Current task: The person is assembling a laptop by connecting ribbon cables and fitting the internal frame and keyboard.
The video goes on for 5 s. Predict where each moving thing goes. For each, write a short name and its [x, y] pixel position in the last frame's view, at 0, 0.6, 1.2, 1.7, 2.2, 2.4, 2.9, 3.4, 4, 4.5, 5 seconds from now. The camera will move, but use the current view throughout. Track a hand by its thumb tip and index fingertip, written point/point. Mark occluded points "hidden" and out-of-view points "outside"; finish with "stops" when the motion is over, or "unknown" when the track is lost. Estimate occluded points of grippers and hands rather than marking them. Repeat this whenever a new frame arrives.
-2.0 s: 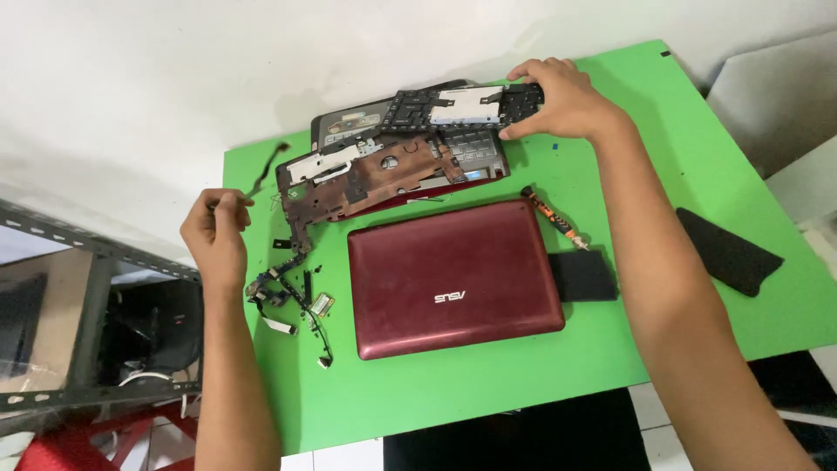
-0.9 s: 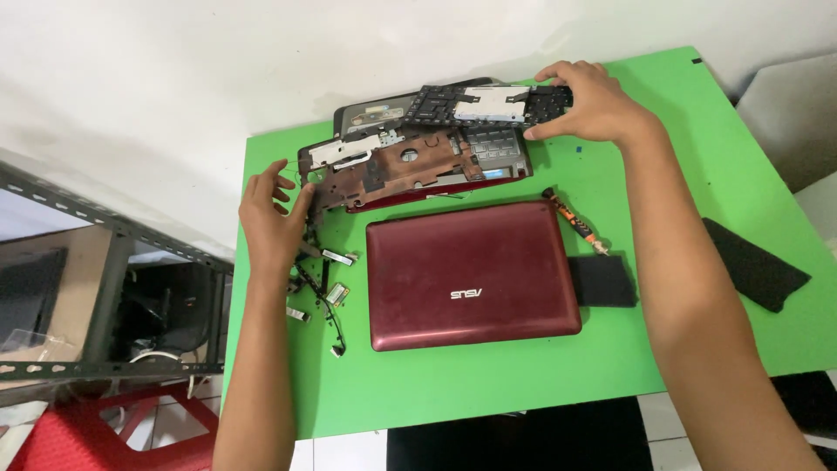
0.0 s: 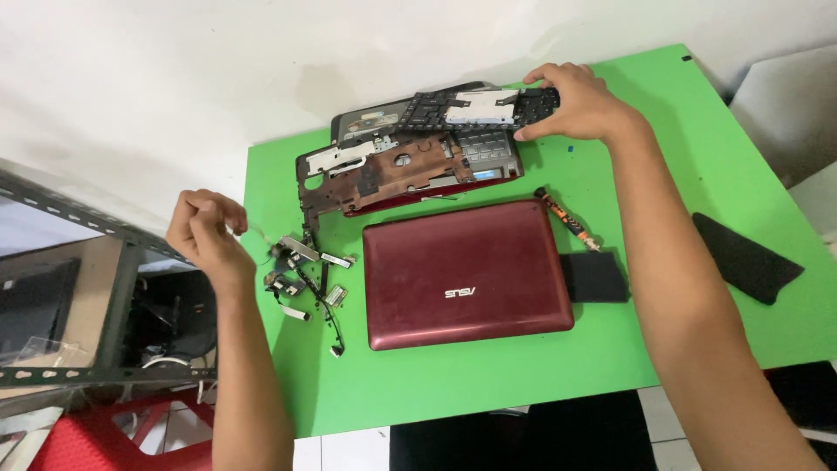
black laptop keyboard: [477, 109] [481, 108] [482, 88] [467, 65] [434, 121] [416, 143] [426, 143] [431, 138] stops
copper-coloured laptop internal frame: [385, 170] [385, 170] [328, 159] [268, 171] [268, 151] [257, 137] [282, 139] [415, 208] [482, 217] [535, 107] [546, 114]
red ASUS laptop: [466, 273] [466, 273] [466, 273] [466, 273] [466, 273] [466, 273] [466, 273] [466, 273] [466, 273] [466, 275] [441, 279]
left hand: [212, 208]/[228, 221] [272, 192]/[273, 201] [247, 189]/[247, 193] [180, 209]/[171, 232] [190, 203]/[183, 223] [188, 203]/[183, 217] [205, 200]/[208, 200] [313, 207]/[314, 200] [377, 221]/[388, 206] [427, 282]/[406, 215] [407, 256]/[382, 219]
right hand: [520, 137]/[524, 83] [524, 135]/[527, 77] [526, 120]/[535, 60] [514, 107]/[526, 58] [479, 148]/[480, 94] [458, 168]/[458, 119] [436, 172]/[437, 128] [476, 78]/[467, 67] [543, 193]/[529, 189] [599, 125]/[593, 123] [615, 120]/[611, 115]

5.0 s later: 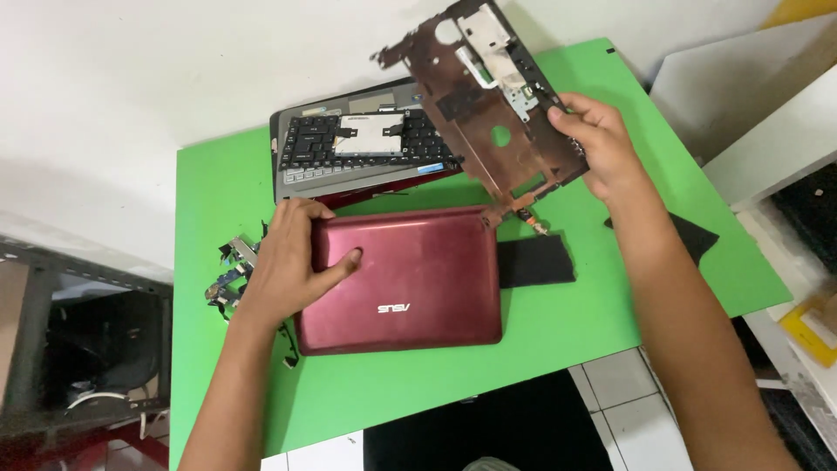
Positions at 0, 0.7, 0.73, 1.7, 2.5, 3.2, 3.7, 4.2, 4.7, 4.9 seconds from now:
copper-coloured laptop internal frame: [487, 107] [477, 186] [479, 186] [521, 182] stops
red ASUS laptop: [396, 279] [396, 304] [397, 305] [416, 292] [409, 251] [405, 217] [407, 216] [402, 216] [408, 211] [411, 209]
left hand: [359, 258]/[330, 221] [335, 249]/[316, 232] [334, 250]/[315, 233] [353, 239]/[326, 211] [411, 343]/[410, 219] [411, 296]/[389, 211] [421, 300]/[398, 209] [469, 268]/[471, 230] [488, 277]/[488, 240] [493, 273]/[489, 236]
right hand: [551, 111]/[547, 107] [526, 158]/[518, 144] [526, 157]/[519, 143] [454, 233]/[403, 249] [484, 155]/[481, 183] [475, 253]/[430, 190] [479, 256]/[439, 186] [482, 255]/[437, 165] [490, 267]/[445, 203] [497, 257]/[449, 201]

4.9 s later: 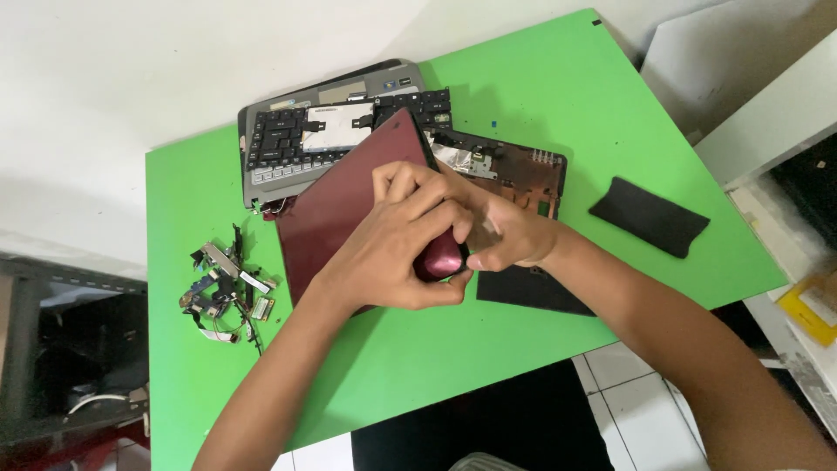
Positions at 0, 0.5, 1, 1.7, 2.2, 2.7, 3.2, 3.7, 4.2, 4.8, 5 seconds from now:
copper-coloured laptop internal frame: [497, 173] [497, 173] [497, 173] [497, 173] [497, 173] [497, 173] [497, 173] [561, 230] [583, 109] [533, 73] [528, 75]
red ASUS laptop: [364, 220] [365, 220] [368, 224] [349, 209] [343, 211] [329, 208] [344, 236] [365, 249] [361, 248] stops
left hand: [465, 278]/[458, 239] [467, 229]/[452, 209] [393, 95]/[411, 91] [298, 4]/[252, 48] [202, 200]/[195, 211] [138, 117]/[141, 127] [177, 113]/[169, 119] [273, 133]/[271, 133] [273, 133]/[269, 136] [259, 176]/[224, 144] [299, 256]/[314, 233]
right hand: [465, 263]/[412, 204] [475, 234]/[449, 191] [481, 188]/[441, 145] [483, 193]/[441, 146] [477, 193]/[439, 149] [481, 217]/[439, 148] [558, 189]/[567, 158] [616, 205]/[624, 204] [678, 122]/[674, 131] [644, 75]/[618, 85] [635, 72]/[612, 72]

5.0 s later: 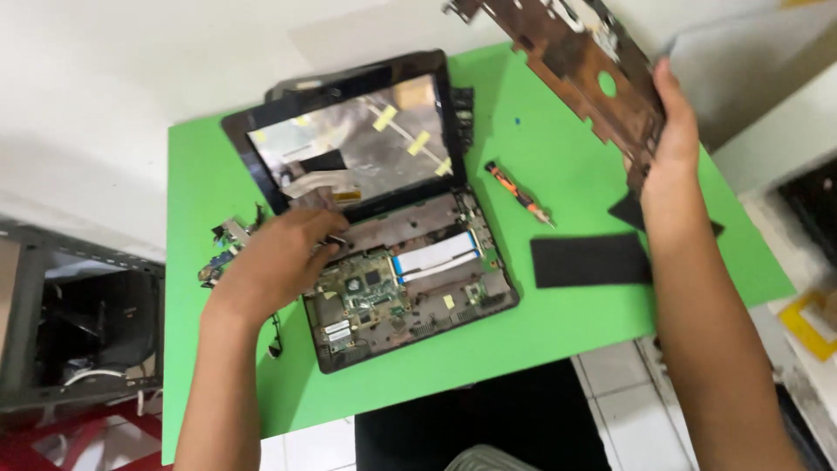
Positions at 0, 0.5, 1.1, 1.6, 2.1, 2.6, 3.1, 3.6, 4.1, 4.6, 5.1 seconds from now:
copper-coloured laptop internal frame: [575, 65] [527, 101] [516, 105] [508, 114] [507, 116] stops
left hand: [336, 251]/[348, 228] [305, 293]/[322, 274] [326, 264]/[334, 257] [326, 280]/[330, 277] [335, 269]/[332, 262] [314, 284]/[331, 266] [318, 277]/[336, 268] [327, 279]/[331, 265] [324, 284]/[328, 268] [325, 288]/[331, 268] [318, 284]/[320, 272]
right hand: [658, 62]/[632, 63] [624, 81]/[606, 90] [622, 80]/[602, 91] [619, 84]/[612, 101] [620, 86]/[604, 97] [625, 85]/[610, 98] [624, 86]/[613, 99] [628, 84]/[618, 99] [629, 86]/[612, 97] stops

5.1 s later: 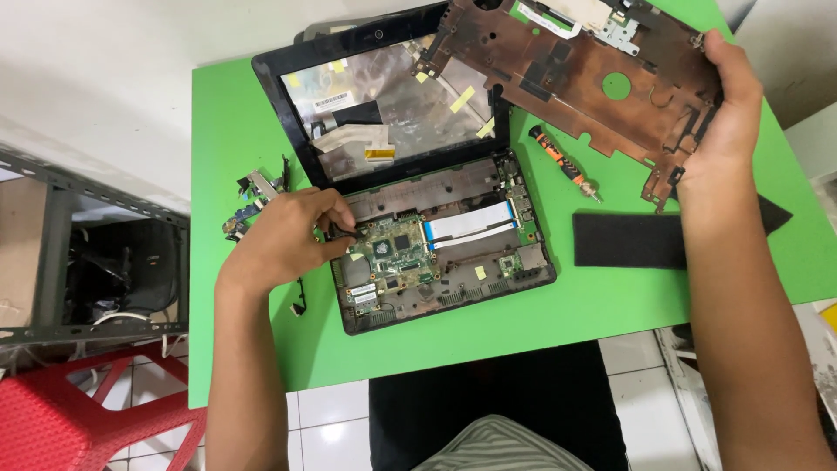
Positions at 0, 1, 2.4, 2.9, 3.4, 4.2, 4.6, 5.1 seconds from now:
copper-coloured laptop internal frame: [573, 76] [574, 80] [562, 89] [555, 87] [548, 82] stops
left hand: [345, 243]/[348, 231] [351, 244]/[357, 230] [356, 245]/[365, 226] [360, 245]/[359, 233] [358, 248]/[353, 214] [359, 247]/[348, 196] [358, 247]/[348, 198] [353, 250]/[355, 233]
right hand: [711, 40]/[690, 52] [719, 41]/[708, 62] [698, 47]/[688, 67] [685, 44]/[676, 59] [669, 37]/[672, 57] [668, 39]/[665, 55] [669, 38]/[662, 49] [674, 34]/[659, 47]

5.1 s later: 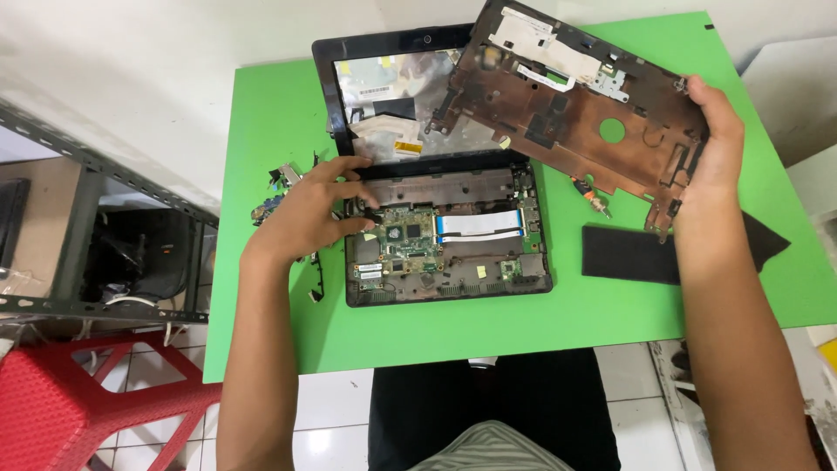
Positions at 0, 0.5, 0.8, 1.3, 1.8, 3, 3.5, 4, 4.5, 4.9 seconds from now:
left hand: [370, 227]/[375, 211] [373, 224]/[375, 215] [366, 216]/[372, 206] [365, 227]/[377, 216] [353, 222]/[384, 206] [374, 216]/[383, 203] [372, 210]/[377, 209] [368, 212]/[375, 213] [354, 209]/[376, 209] [360, 211]/[380, 192]

